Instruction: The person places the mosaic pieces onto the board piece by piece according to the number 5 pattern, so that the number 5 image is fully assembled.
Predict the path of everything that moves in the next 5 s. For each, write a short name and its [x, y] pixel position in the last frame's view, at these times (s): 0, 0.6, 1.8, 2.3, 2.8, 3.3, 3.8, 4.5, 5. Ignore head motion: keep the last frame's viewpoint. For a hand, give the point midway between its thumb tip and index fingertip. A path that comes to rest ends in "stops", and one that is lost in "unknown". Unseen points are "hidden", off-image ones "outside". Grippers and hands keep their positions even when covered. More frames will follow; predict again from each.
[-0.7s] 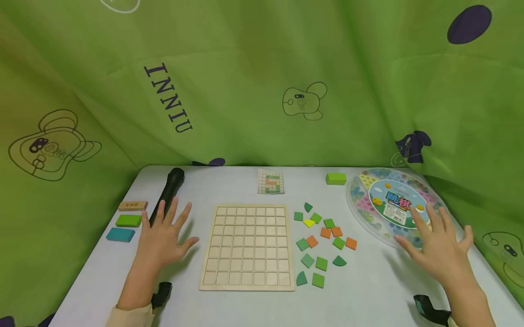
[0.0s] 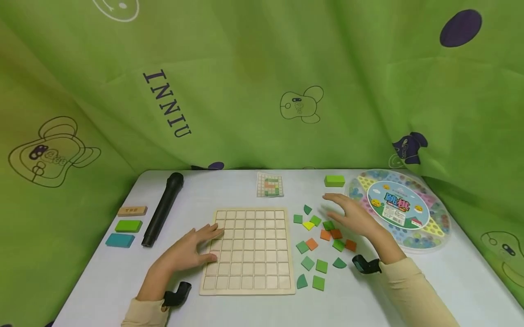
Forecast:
dark green quarter-circle tile: [307, 210] [307, 210] [240, 224] stops
orange square tile: [312, 244] [312, 244] [312, 244] [312, 244] [311, 244] [310, 244] [310, 239] [244, 229] [238, 234]
right hand: [326, 206] [307, 210] [237, 225] [236, 227] [251, 221] [306, 240] [310, 241] [243, 230] [236, 234]

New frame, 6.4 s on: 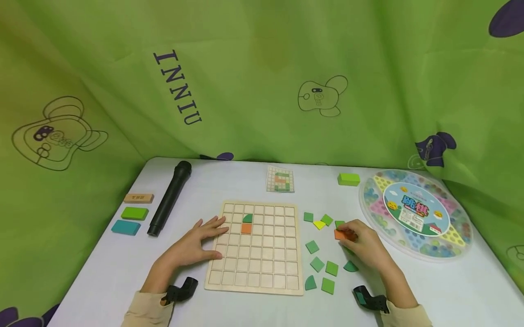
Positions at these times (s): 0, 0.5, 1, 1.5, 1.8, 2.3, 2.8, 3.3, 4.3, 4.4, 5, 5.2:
orange square tile: [340, 234] [340, 235] [335, 234] [286, 229] [256, 231] [244, 240] stops
orange square tile: [363, 250] [363, 250] [363, 250] [363, 250] [363, 250] [363, 250] [363, 250] [363, 250] [364, 246] [365, 244] [326, 239] [299, 233]
right hand: [339, 236] [340, 237] [335, 236] [284, 231] [256, 232] [242, 243] [244, 240] [300, 234] [365, 247] [366, 245] [326, 240] [299, 235]

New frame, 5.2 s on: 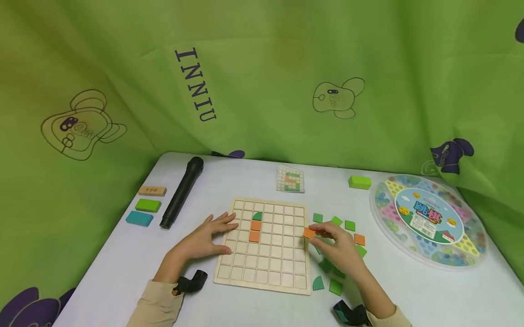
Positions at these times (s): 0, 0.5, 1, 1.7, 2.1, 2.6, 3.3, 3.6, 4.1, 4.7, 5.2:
orange square tile: [309, 233] [269, 232] [266, 237] stops
orange square tile: [359, 240] [359, 240] [359, 240] [359, 240] [359, 240] [359, 238] [358, 236] [323, 233] [280, 237] stops
right hand: [310, 235] [268, 234] [264, 240] [298, 231] [357, 233] [363, 240] [359, 236] [325, 234] [281, 238] [282, 237] [318, 217]

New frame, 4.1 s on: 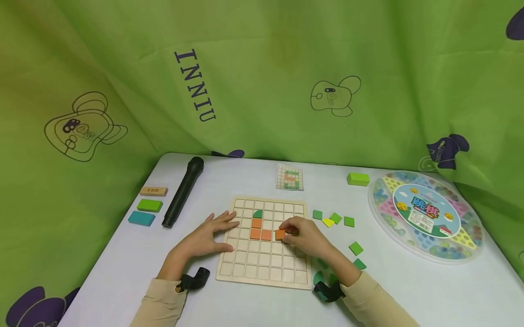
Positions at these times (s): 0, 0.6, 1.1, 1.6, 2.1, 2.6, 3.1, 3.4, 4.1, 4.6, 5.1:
dark green square tile: [317, 214] [317, 214] [317, 214] [309, 212] [271, 213] stops
light green square tile: [336, 218] [336, 218] [336, 218] [336, 218] [336, 218] [336, 218] [336, 218] [336, 218] [333, 215] [294, 211] [278, 215]
right hand: [281, 235] [282, 234] [317, 214] [310, 212] [271, 213] [266, 216] [302, 212] [333, 215] [334, 215] [294, 212] [278, 216]

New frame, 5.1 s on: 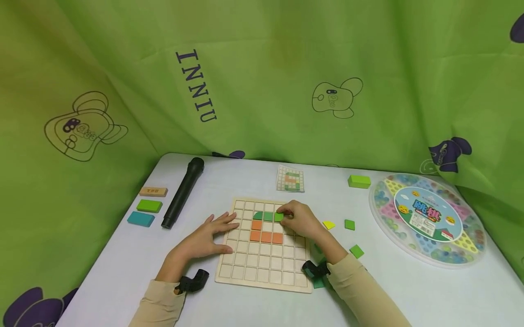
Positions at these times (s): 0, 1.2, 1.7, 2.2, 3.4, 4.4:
light green square tile: [350, 224] [350, 224] [350, 224] [345, 220] [289, 218] [289, 218]
right hand: [278, 218] [337, 216] [352, 224] [346, 221] [290, 219] [328, 227]

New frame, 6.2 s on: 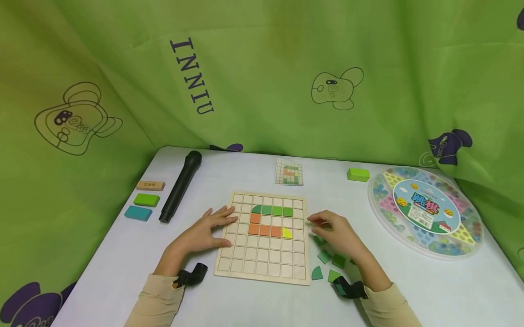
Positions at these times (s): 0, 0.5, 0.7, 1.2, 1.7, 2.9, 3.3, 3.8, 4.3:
dark green square tile: [319, 240] [320, 239] [321, 237] [299, 243] [288, 244] stops
dark green square tile: [324, 256] [324, 256] [324, 256] hidden hidden [324, 256] [319, 254] [291, 257] [287, 256]
right hand: [310, 227] [320, 240] [320, 239] [299, 244] [287, 247] [324, 259] [317, 258] [290, 260] [285, 260]

